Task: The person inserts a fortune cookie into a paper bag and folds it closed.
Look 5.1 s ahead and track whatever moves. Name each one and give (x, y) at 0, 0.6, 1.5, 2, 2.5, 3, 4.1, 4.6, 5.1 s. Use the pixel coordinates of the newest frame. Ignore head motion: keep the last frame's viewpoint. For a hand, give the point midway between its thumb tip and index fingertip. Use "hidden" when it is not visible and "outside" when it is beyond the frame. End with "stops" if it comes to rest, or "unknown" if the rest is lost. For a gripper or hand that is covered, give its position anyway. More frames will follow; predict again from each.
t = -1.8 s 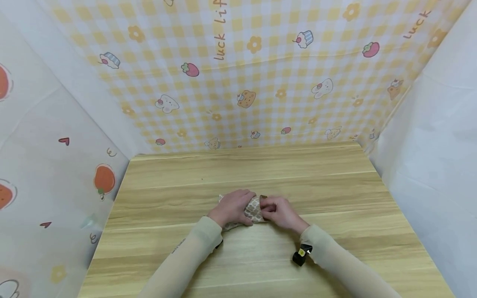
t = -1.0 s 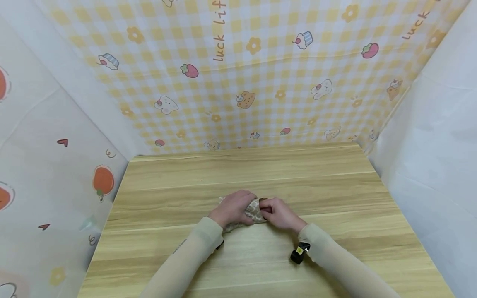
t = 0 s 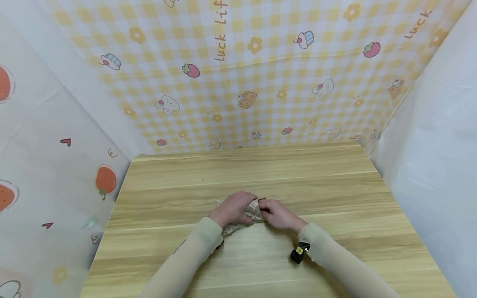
brown patterned paper bag: (247, 215) (247, 213) (252, 198) (255, 200) (254, 204) (254, 205) (256, 206) (256, 210) (256, 211)
left hand: (253, 213) (256, 206) (250, 181) (252, 188) (252, 188) (251, 187) (248, 188) stops
right hand: (254, 215) (260, 203) (257, 193) (259, 192) (255, 192) (255, 187) (258, 190) (260, 191) (261, 188)

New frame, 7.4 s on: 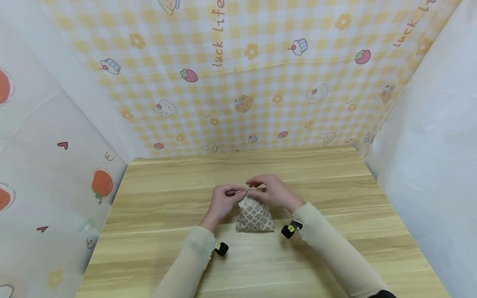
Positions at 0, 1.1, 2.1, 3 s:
right hand: (245, 189) (242, 195) (251, 196) (261, 195)

